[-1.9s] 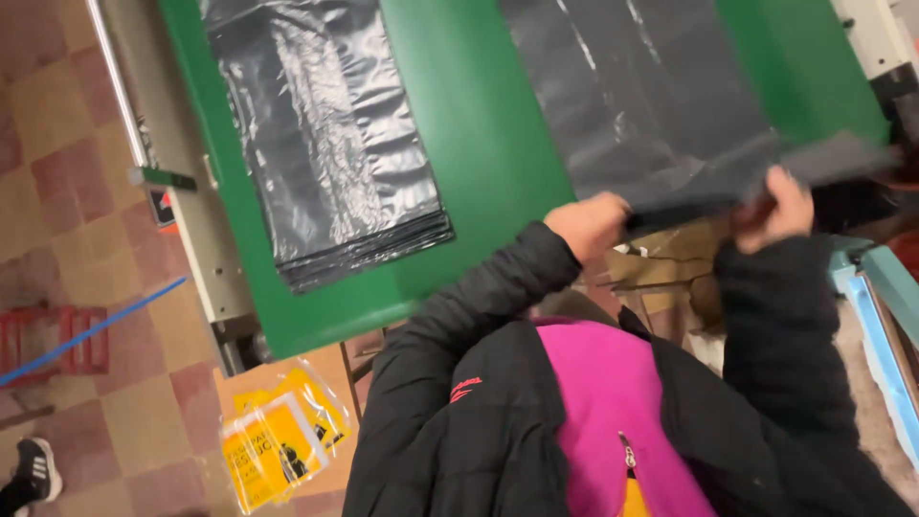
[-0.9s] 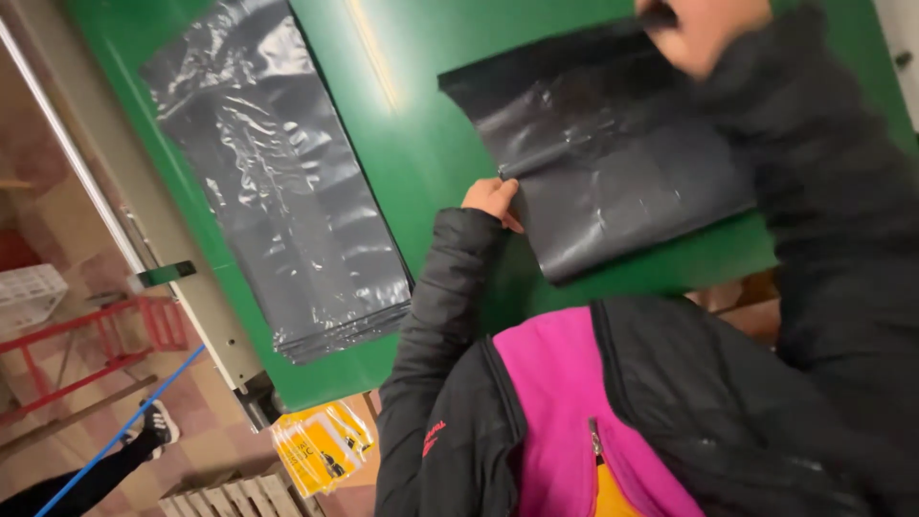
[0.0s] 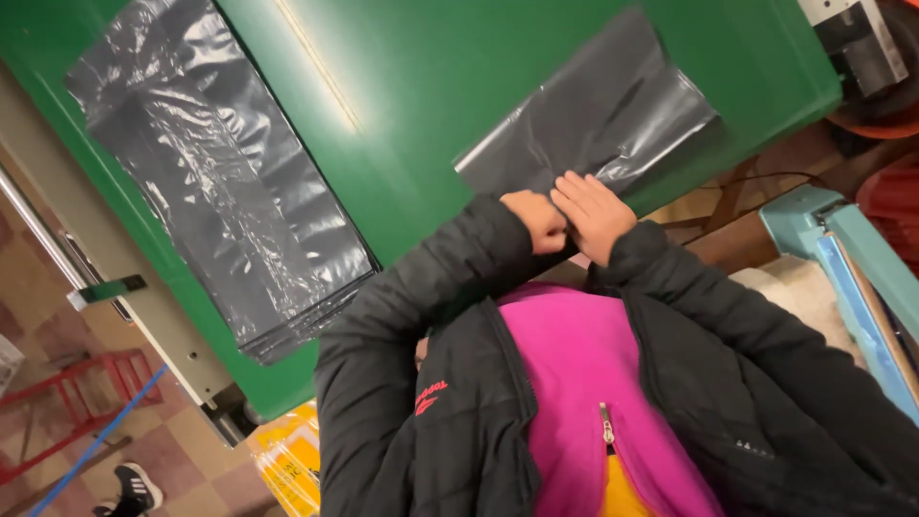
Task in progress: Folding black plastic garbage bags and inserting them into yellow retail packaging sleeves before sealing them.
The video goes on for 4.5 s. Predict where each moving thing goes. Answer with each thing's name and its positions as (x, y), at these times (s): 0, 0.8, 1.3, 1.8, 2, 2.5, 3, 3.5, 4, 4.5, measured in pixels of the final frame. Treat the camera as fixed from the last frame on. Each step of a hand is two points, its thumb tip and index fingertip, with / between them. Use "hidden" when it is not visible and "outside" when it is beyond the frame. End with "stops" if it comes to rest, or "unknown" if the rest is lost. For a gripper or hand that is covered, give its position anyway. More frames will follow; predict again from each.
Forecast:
bundle of black garbage bags: (592, 126) (599, 117) (584, 104) stops
bundle of black garbage bags: (218, 175) (218, 175) (288, 227) (278, 216) (310, 230) (299, 164) (303, 161) (299, 219) (339, 230) (385, 205)
left hand: (557, 227)/(548, 227) (533, 112)/(529, 111) (300, 229)/(237, 227) (336, 331)/(272, 313) (321, 376)/(286, 360) (230, 231)/(226, 227) (217, 217)/(222, 216) (202, 252)/(195, 249) (337, 323)/(336, 314) (315, 233)/(311, 235)
right hand: (572, 221)/(555, 187) (652, 142)/(659, 161) (431, 228)/(425, 223) (367, 253)/(384, 253) (414, 279)/(425, 283) (284, 84)/(286, 69) (241, 64)/(241, 52) (347, 249)/(319, 243) (352, 322)/(307, 300) (393, 223)/(388, 224)

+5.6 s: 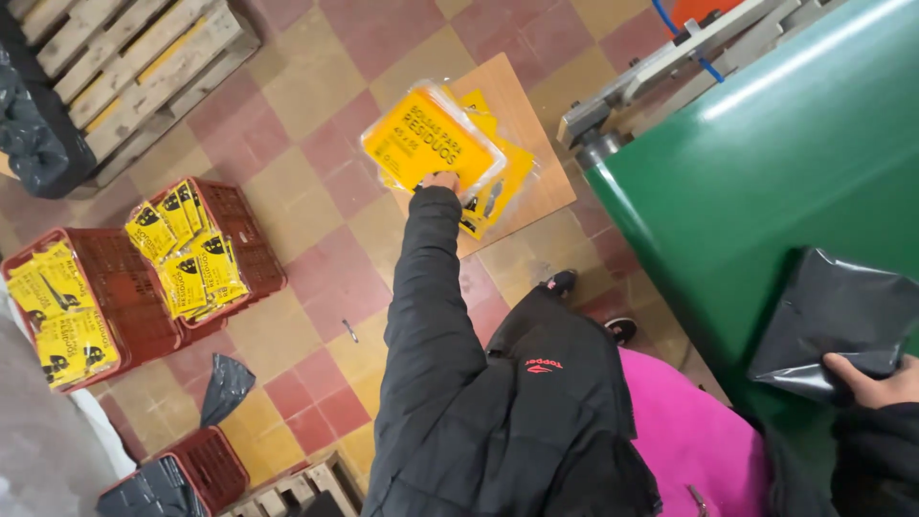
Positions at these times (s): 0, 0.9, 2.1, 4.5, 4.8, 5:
bundle of black garbage bags: outside outside outside hidden hidden (872, 468)
bundle of black garbage bags: (836, 325) (823, 399) (736, 352) hidden hidden hidden
yellow printed packaging sleeve: (431, 146) (836, 203) (839, 214) (803, 229) stops
yellow printed packaging sleeve: hidden (478, 166) (478, 166) (487, 88) outside outside
left hand: (465, 195)/(457, 187) (816, 276)/(809, 267) (867, 290)/(878, 289) (496, 118)/(498, 103) outside outside
right hand: (831, 356)/(861, 353) (859, 437)/(864, 401) (770, 352)/(798, 322) unknown

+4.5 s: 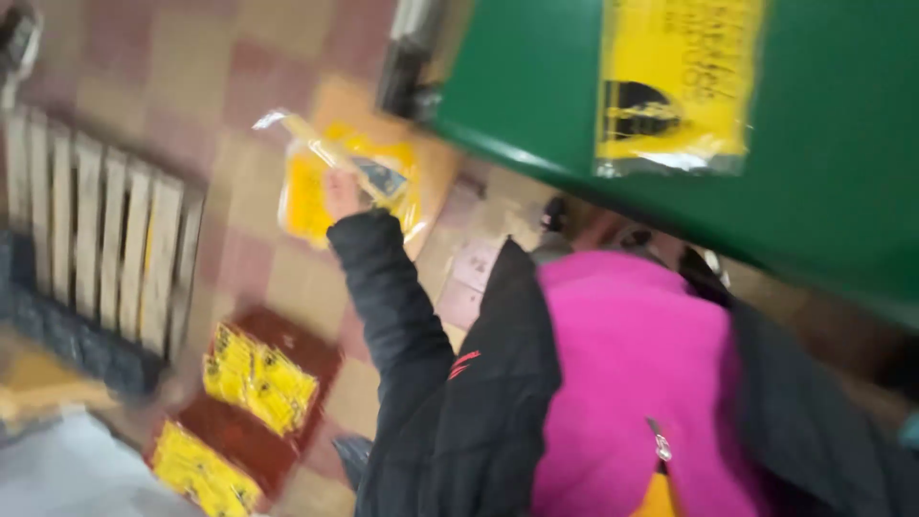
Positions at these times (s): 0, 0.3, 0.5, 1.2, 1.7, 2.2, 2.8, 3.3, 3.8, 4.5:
bundle of black garbage bags: hidden hidden outside outside outside (883, 394) (890, 337) (849, 316) (897, 318) (802, 320)
yellow printed packaging sleeve: (337, 161) (813, 58) outside outside outside outside outside outside outside (866, 252)
left hand: (361, 178)/(355, 165) (821, 140)/(823, 133) outside outside outside outside outside outside outside (755, 278)/(761, 274)

